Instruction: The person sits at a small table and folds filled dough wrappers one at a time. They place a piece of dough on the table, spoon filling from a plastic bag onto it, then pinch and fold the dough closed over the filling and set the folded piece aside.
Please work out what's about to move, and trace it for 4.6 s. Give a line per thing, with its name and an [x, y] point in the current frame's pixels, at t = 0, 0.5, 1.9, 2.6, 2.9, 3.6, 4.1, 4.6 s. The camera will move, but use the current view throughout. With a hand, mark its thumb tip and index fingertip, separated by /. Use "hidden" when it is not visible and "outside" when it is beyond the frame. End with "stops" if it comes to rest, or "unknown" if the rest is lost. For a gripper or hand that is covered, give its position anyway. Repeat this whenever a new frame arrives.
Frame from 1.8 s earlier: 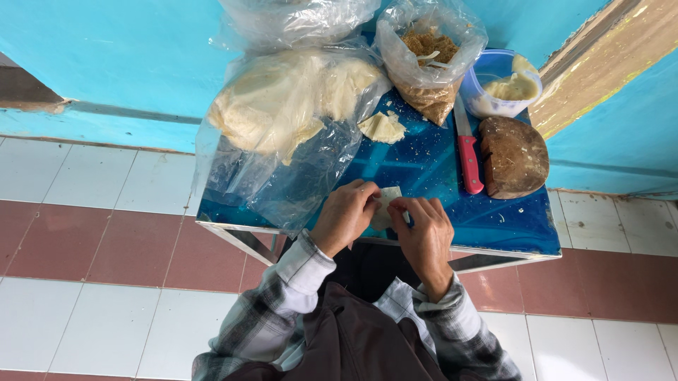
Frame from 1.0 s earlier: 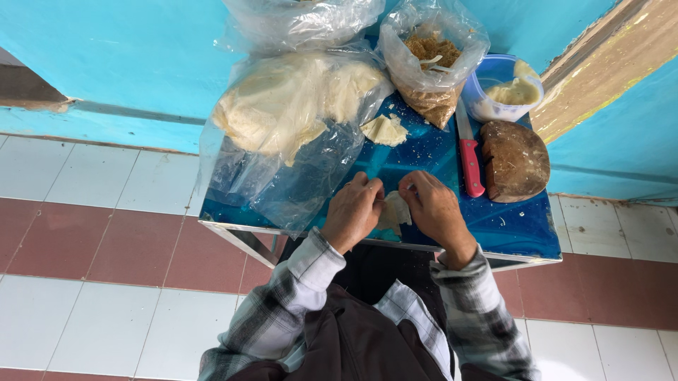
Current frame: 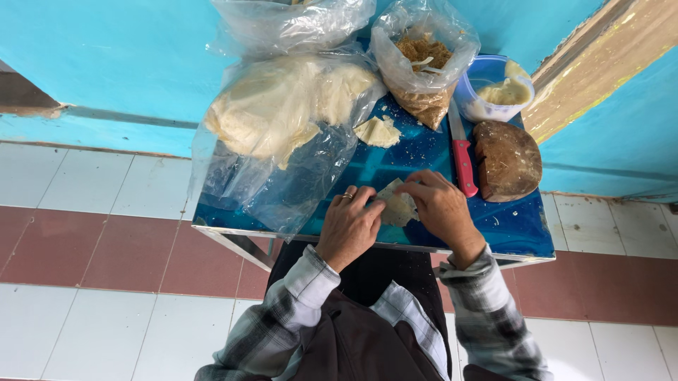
small white plastic spoon: [423, 62] [423, 62] [423, 62] [423, 62] [423, 62] [426, 64] [429, 64] [442, 63]
left hand: [377, 213]/[380, 203] [379, 215]/[385, 210] [381, 220]/[388, 210] [381, 224]/[386, 215] [379, 227]/[386, 217] [384, 236]/[391, 226] [386, 236]/[392, 229] [384, 230]/[391, 221]
right hand: [414, 191]/[400, 186] [468, 106]/[483, 103] [427, 207]/[396, 192] [458, 187]/[439, 183] [430, 70]/[427, 58] [438, 48]/[440, 41] [447, 63]/[446, 65] [461, 61]/[456, 62]

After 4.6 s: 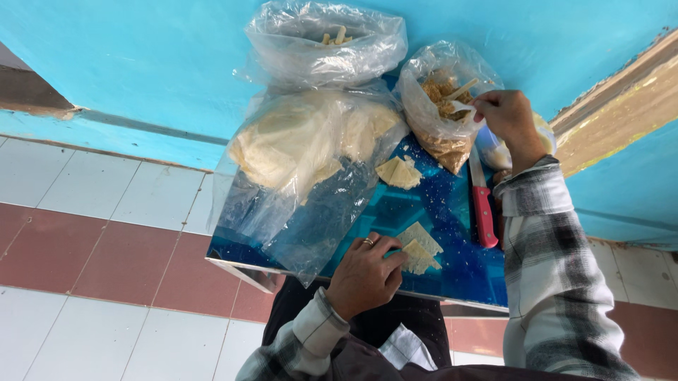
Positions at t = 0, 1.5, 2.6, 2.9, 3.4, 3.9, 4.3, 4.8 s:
small white plastic spoon: [462, 106] [423, 257] [461, 115] stops
left hand: [396, 270]/[404, 261] [385, 258]/[380, 255] [392, 261]/[388, 259] [400, 259]/[396, 258] [404, 265]/[403, 254] [401, 266]/[403, 260] [403, 251]/[402, 246] [401, 245]/[399, 241]
right hand: [478, 104]/[473, 104] [445, 264]/[437, 254] [456, 161]/[468, 163] [432, 265]/[439, 260] [425, 264]/[427, 256] [411, 274]/[416, 259] [410, 256]/[414, 248] [412, 260]/[412, 253]

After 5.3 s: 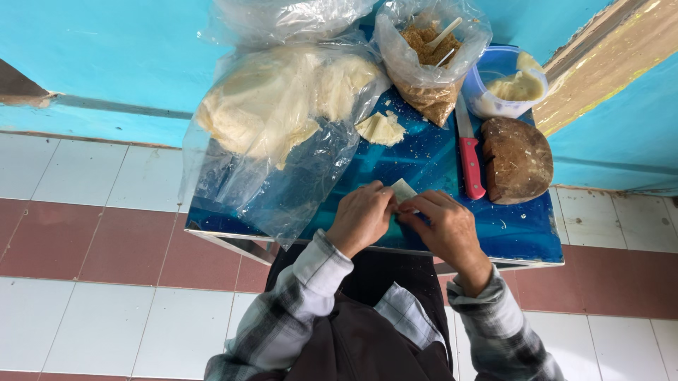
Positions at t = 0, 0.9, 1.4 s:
right hand: [401, 216]/[406, 207] [405, 204]/[404, 196] [417, 209]/[418, 203]

